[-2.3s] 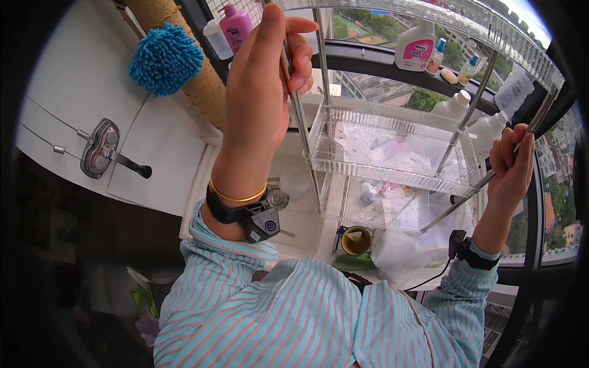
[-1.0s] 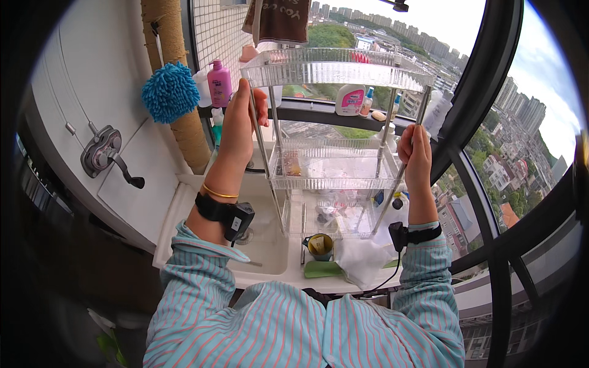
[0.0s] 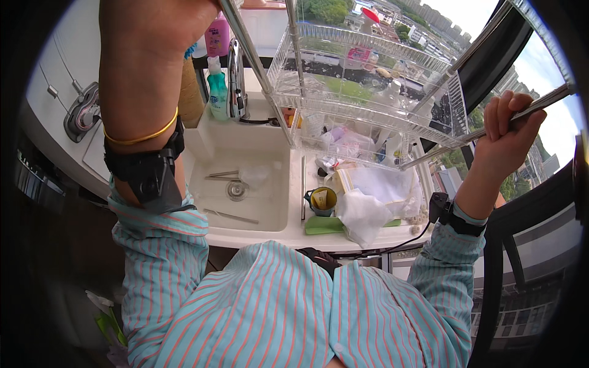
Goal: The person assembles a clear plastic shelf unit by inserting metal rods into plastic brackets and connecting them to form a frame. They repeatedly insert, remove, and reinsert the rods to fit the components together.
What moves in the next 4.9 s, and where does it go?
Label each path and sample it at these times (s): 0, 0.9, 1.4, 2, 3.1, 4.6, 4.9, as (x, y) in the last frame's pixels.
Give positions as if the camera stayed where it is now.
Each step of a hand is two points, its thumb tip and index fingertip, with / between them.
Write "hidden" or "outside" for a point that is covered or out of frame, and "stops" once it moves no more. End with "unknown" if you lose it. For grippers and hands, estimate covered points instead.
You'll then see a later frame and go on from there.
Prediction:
clear tiered shelf unit with metal posts: (373, 78) outside outside (340, 324) (330, 333) hidden hidden

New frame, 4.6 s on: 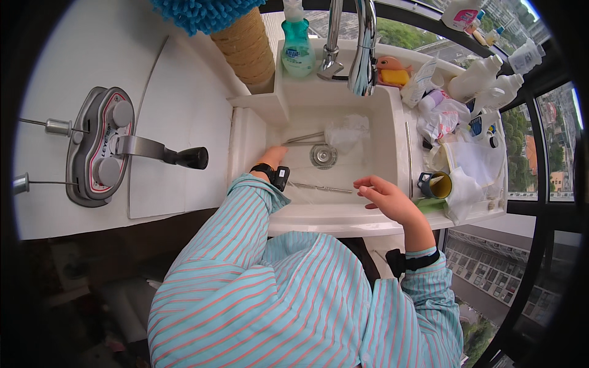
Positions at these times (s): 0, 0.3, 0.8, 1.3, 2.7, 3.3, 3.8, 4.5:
clear plastic tray: (318, 166) (313, 159) (317, 145) (325, 120) (354, 123) (330, 119) (353, 115) (341, 118)
metal rod: (306, 144) (306, 144) (306, 144) (305, 145) (319, 145) (368, 111) stops
metal rod: (306, 137) (306, 137) (306, 137) (306, 137) (318, 151) (386, 113) stops
small white wipe: (347, 133) (347, 133) (347, 133) hidden hidden (330, 142) (281, 140) (312, 143)
left hand: (286, 149)/(284, 155) (285, 163)/(283, 161) (289, 174)/(288, 171) (287, 168)/(276, 151) (275, 172)/(263, 161) (254, 169)/(241, 160) (275, 176)/(265, 152) (267, 167)/(251, 155)
right hand: (363, 189)/(358, 185) (336, 159)/(336, 143) (348, 149)/(349, 143) (333, 159)/(337, 157) (302, 167)/(302, 160) (327, 146)/(331, 143) (275, 148)/(272, 141) (323, 152)/(325, 147)

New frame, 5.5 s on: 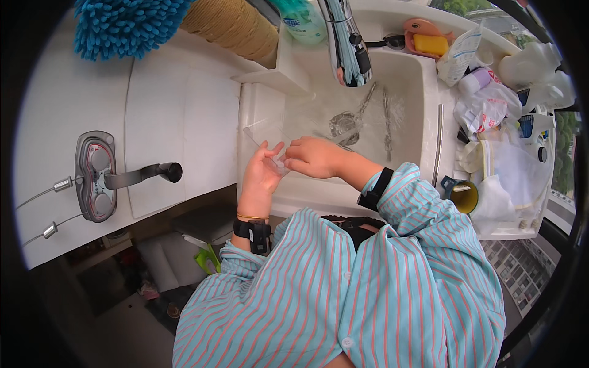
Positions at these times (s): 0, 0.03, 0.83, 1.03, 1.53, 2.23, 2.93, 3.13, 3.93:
clear plastic tray: (290, 143) (291, 142) (299, 136) (303, 142) (286, 146) (286, 144) (281, 138) (281, 135) (280, 142)
small white wipe: (283, 163) (287, 162) (356, 113) (370, 121) (285, 121) (303, 113) (317, 127) (259, 160) (341, 123)
left hand: (273, 151)/(270, 141) (272, 150)/(271, 141) (272, 153)/(259, 157) (262, 156)/(257, 154) (262, 162)/(261, 145) (263, 171)/(255, 168) (255, 156)/(257, 146) (248, 145)/(261, 142) (242, 153)/(256, 161)
right hand: (287, 164)/(283, 157) (290, 166)/(287, 157) (345, 114)/(355, 112) (362, 123)/(371, 120) (274, 150)/(268, 126) (291, 123)/(288, 105) (320, 132)/(320, 121) (270, 161)/(260, 147) (341, 125)/(339, 121)

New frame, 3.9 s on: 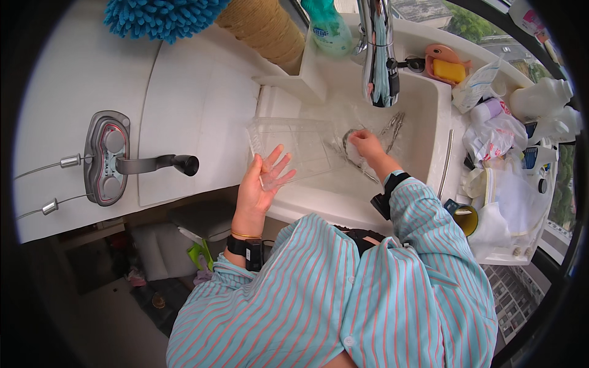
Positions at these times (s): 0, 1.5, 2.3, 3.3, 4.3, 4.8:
clear plastic tray: (294, 149) (353, 147) (357, 140) (358, 165) (295, 128) (300, 127)
metal rod: (395, 136) (395, 136) (395, 136) hidden (387, 135) (385, 143)
left hand: (255, 154)/(268, 165) (331, 140)/(316, 120) (322, 124)/(310, 117) (302, 113)/(310, 109) (283, 130)/(277, 103) (295, 141)/(291, 110)
right hand: (352, 139)/(351, 135) (390, 135)/(404, 137) (394, 134)/(401, 128) (367, 208)/(359, 207) (374, 147)/(370, 138) (369, 146)/(369, 145)

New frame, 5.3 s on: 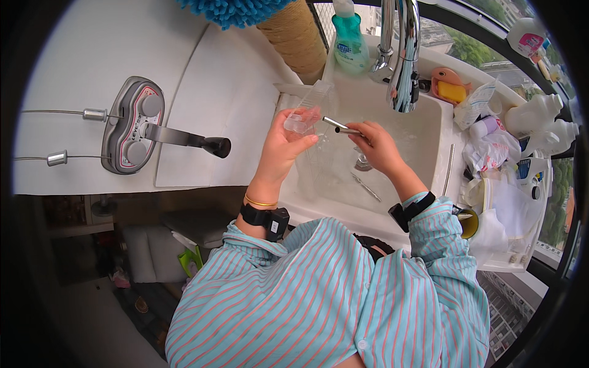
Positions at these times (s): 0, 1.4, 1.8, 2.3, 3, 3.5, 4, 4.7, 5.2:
clear plastic tray: (311, 124) (356, 191) (355, 221) (354, 207) (340, 177) (318, 125) (317, 126) (306, 149) (301, 164)
metal rod: (354, 132) (415, 149) (414, 152) (411, 150) (404, 145) (360, 162) (375, 170) (375, 190) (352, 197)
metal rod: (364, 134) (420, 160) (420, 163) (417, 158) (412, 157) (363, 168) (374, 170) (364, 191) (400, 174)
left hand: (313, 137)/(306, 111) (331, 214)/(347, 190) (326, 233)/(346, 221) (322, 227)/(337, 209) (318, 202)/(324, 177) (320, 152)/(312, 126) (314, 155)/(309, 126) (292, 121)/(305, 118) (274, 142)/(279, 138)
right hand: (354, 140)/(350, 130) (416, 147)/(412, 140) (418, 149)/(413, 143) (412, 146)/(407, 141) (404, 147)/(399, 142) (352, 173)/(343, 157) (360, 173)/(354, 160) (345, 199)/(352, 193) (394, 180)/(401, 178)

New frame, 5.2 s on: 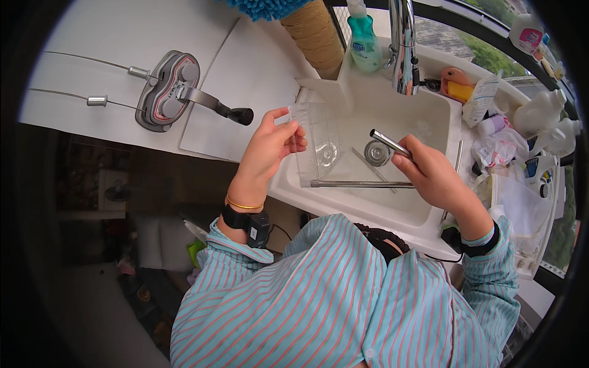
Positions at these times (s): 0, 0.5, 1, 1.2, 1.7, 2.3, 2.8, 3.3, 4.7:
clear plastic tray: (315, 144) (304, 160) (309, 165) (315, 171) (329, 172) (330, 171) (315, 124) (297, 117) (309, 123)
metal rod: (362, 184) (346, 223) (359, 216) (365, 222) (360, 222) (349, 214) (349, 180) (347, 145) (355, 155)
metal rod: (405, 154) (379, 144) (387, 153) (380, 149) (400, 145) (394, 149) (366, 195) (356, 187) (357, 206)
metal rod: (373, 168) (373, 168) (373, 168) (373, 168) (373, 168) (373, 168) (373, 168) (373, 168) (376, 123)
left hand: (292, 122)/(297, 119) (305, 119)/(311, 129) (312, 121)/(316, 134) (324, 133)/(323, 146) (341, 158)/(339, 127) (330, 140)/(333, 130) (331, 110)/(322, 116) (304, 105)/(290, 111) (309, 131)/(296, 123)
right hand: (399, 157)/(406, 158) (367, 144)/(371, 140) (358, 145)/(365, 143) (361, 147)/(363, 148) (393, 143)/(387, 148) (390, 152)/(385, 150) (348, 201)/(341, 188) (383, 149)/(383, 150) (377, 129)/(376, 122)

